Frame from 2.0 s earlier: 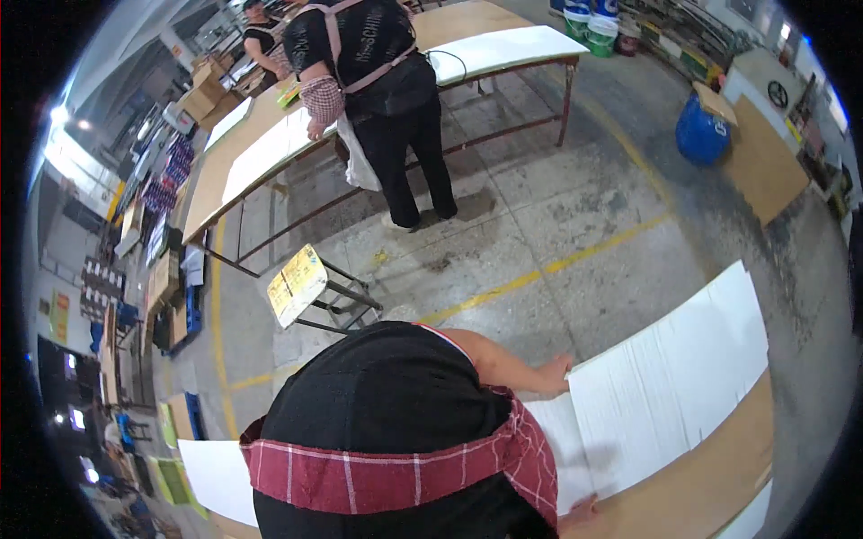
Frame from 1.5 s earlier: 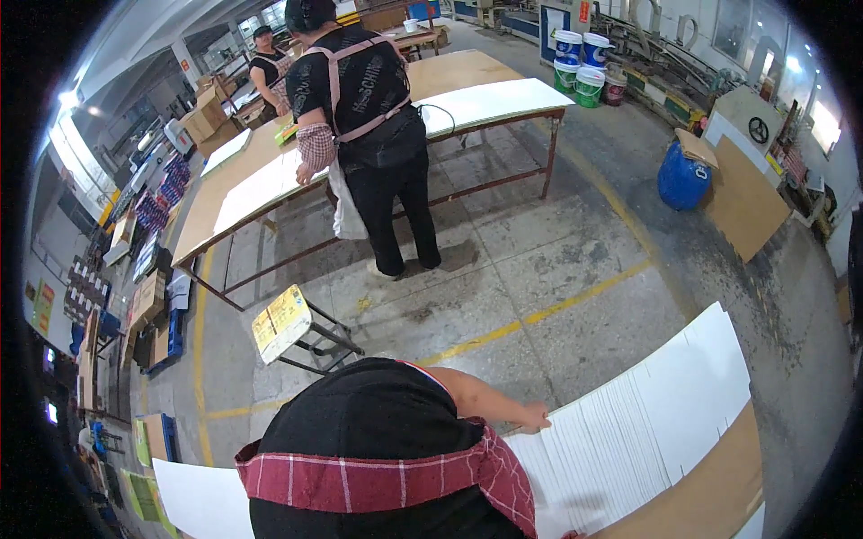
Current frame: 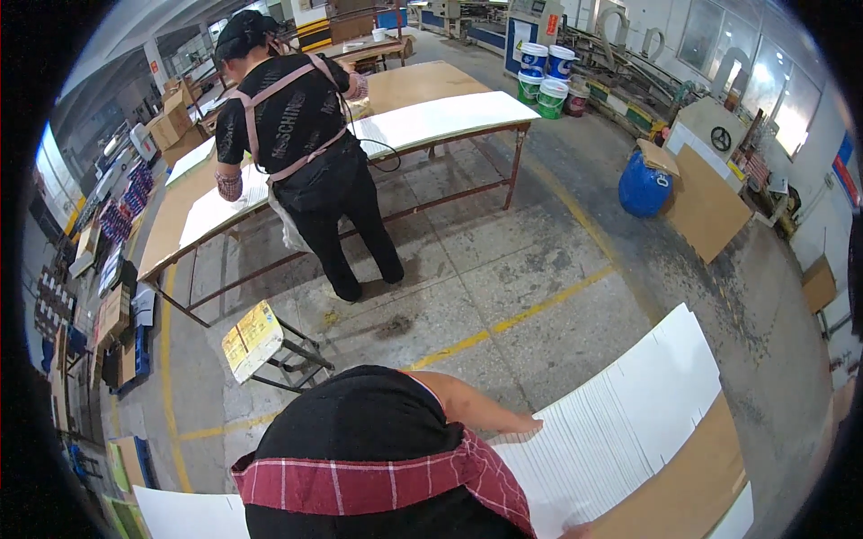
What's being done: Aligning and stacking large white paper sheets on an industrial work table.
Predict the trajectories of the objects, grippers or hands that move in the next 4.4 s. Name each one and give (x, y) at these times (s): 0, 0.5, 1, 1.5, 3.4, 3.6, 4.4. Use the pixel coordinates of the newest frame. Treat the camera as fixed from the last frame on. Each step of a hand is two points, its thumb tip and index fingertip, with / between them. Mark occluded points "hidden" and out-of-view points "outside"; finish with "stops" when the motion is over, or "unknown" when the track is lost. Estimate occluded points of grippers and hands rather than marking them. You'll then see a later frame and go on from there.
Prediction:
fanned stack of white paper sheets: (610, 429) (610, 428) (609, 423) (595, 424) (595, 424) (595, 424) (582, 430)
left hand: (545, 423)/(530, 425) (562, 422)/(546, 418) (564, 410)/(547, 408) (505, 372)/(495, 375) (646, 322)/(636, 329) (642, 327)/(642, 330) unknown
right hand: (638, 395)/(631, 392) (639, 373)/(633, 369) (643, 345)/(637, 340) (606, 535)/(603, 533) (694, 425)/(694, 427) (652, 486)/(653, 493) (594, 373)/(585, 381)

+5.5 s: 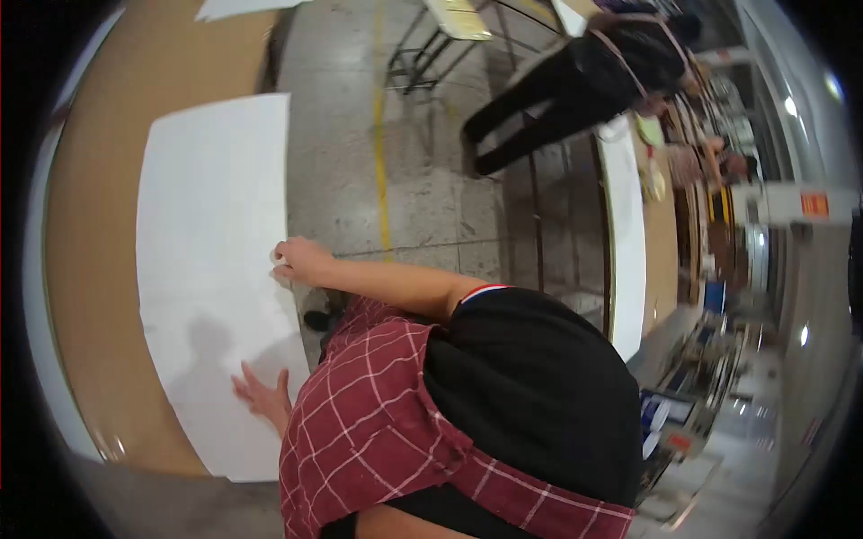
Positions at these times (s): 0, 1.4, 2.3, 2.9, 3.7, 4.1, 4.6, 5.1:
fanned stack of white paper sheets: (218, 283) (235, 271) (203, 215) (209, 100) (248, 84) (256, 84) stops
left hand: (282, 375)/(241, 365) (286, 344)/(281, 335) (275, 272)/(274, 270) (261, 125)/(260, 127) (276, 78)/(275, 81) (286, 66)/(283, 73) (293, 63)/(287, 73) (295, 61)/(290, 68)
right hand: (280, 272)/(282, 257) (275, 200)/(272, 210) (259, 121)/(250, 122) outside outside outside stops

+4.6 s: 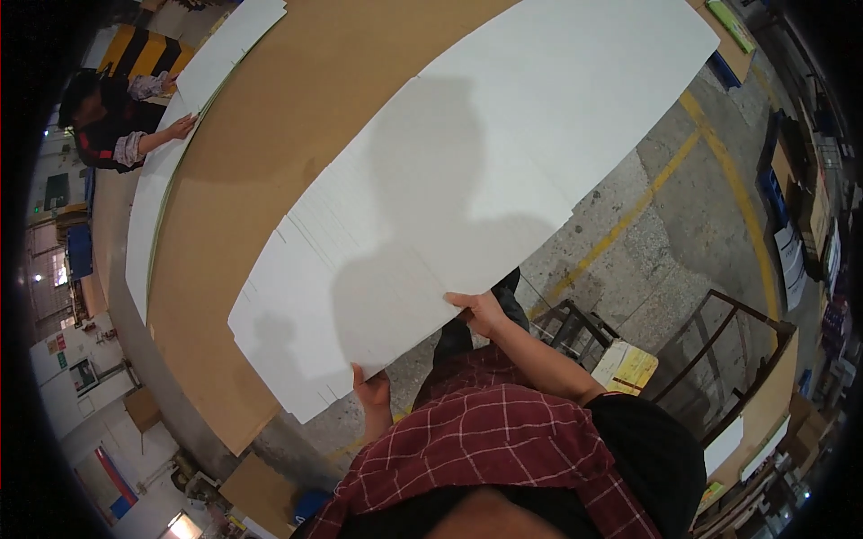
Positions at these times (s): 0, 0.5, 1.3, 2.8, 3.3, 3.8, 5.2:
fanned stack of white paper sheets: (391, 249) (392, 248) (391, 247) (394, 243) (346, 296) (343, 318) (440, 227)
left hand: (353, 365)/(355, 352) (357, 363)/(359, 351) (358, 359)/(358, 349) (359, 355)/(363, 344) (371, 351)/(376, 338) (358, 374)/(366, 360) (445, 337)/(445, 309)
right hand: (448, 299)/(450, 281) (453, 294)/(455, 277) (452, 288)/(455, 282) (453, 281)/(452, 280) (488, 295)/(482, 297) (284, 220)/(280, 211) (338, 138)/(340, 140)

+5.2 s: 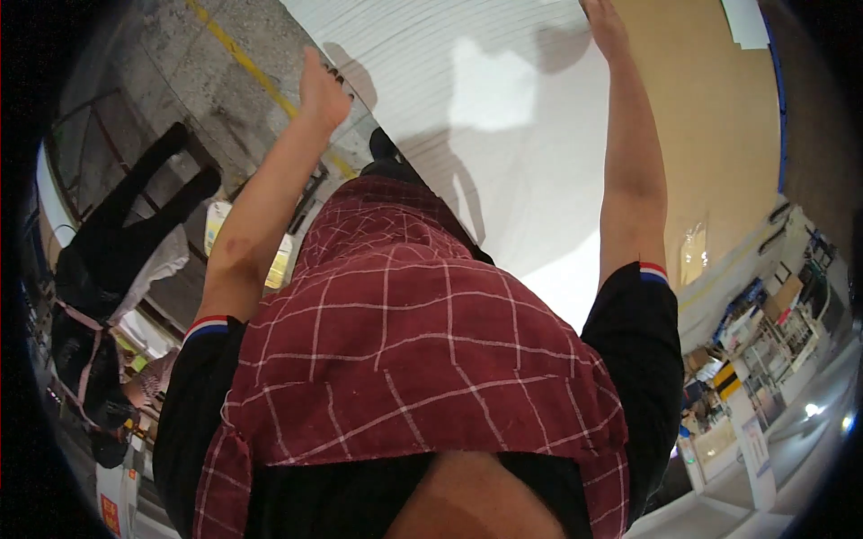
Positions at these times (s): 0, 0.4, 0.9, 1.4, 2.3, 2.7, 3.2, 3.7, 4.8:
fanned stack of white paper sheets: (452, 54) (472, 72) (486, 91) (506, 109) (501, 85) (518, 131) (509, 121) (522, 165) (488, 106)
left hand: (312, 51)/(346, 49) (385, 101)/(414, 101) (409, 137)/(429, 132) (427, 172)/(432, 169) (423, 180)/(417, 171) (447, 186)/(458, 192) (448, 183)/(464, 183) (470, 212)/(469, 207) (457, 197)/(460, 202)
right hand: outside (603, 47)/(605, 50) (608, 61)/(609, 66) (621, 110)/(627, 102) (632, 114)/(635, 108) (641, 146)/(647, 140) (629, 117)/(625, 114) (605, 194)/(600, 186) (489, 186)/(475, 197)

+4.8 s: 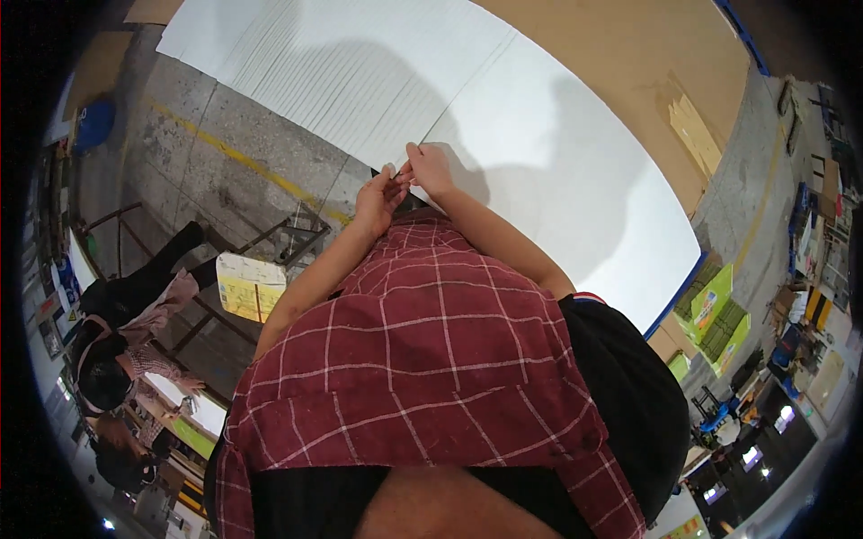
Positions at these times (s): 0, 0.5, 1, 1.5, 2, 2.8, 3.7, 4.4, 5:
fanned stack of white paper sheets: (344, 67) (342, 60) (341, 58) (343, 72) (343, 72) (337, 63) (344, 63) (328, 54) (308, 42)
left hand: (388, 169)/(395, 174) (387, 167)/(397, 172) (371, 175)/(380, 179) (354, 194)/(361, 194) (350, 163)/(351, 166) (350, 146)/(348, 151) (347, 141)/(354, 148) (330, 153)/(327, 154) (308, 118)/(306, 126)
right hand: (409, 145)/(405, 163) (410, 147)/(406, 172) (415, 180)/(418, 195) (475, 183)/(471, 189) (446, 121)/(446, 126) (376, 141)/(376, 151) (358, 123)/(361, 143) (402, 101)/(403, 108) outside

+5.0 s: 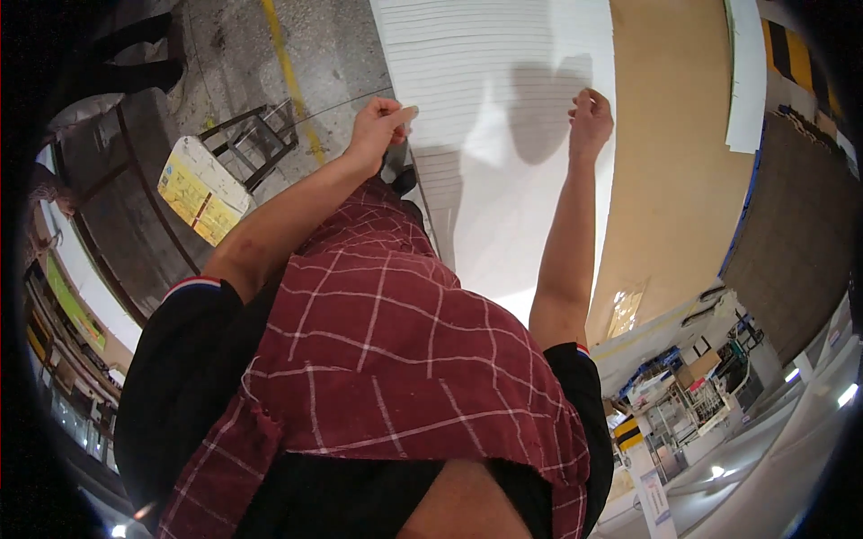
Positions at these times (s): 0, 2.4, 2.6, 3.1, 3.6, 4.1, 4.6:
fanned stack of white paper sheets: (492, 47) outside outside (495, 1) outside outside outside
left hand: (412, 110)/(399, 108) (435, 67)/(435, 85) (433, 78)/(429, 96) (408, 79)/(403, 96) (386, 48)/(379, 51) outside outside
right hand: (585, 92)/(583, 92) (619, 79)/(610, 81) (622, 87)/(614, 90) (607, 69)/(597, 83) (615, 63)/(613, 71) (635, 12)/(621, 20) outside

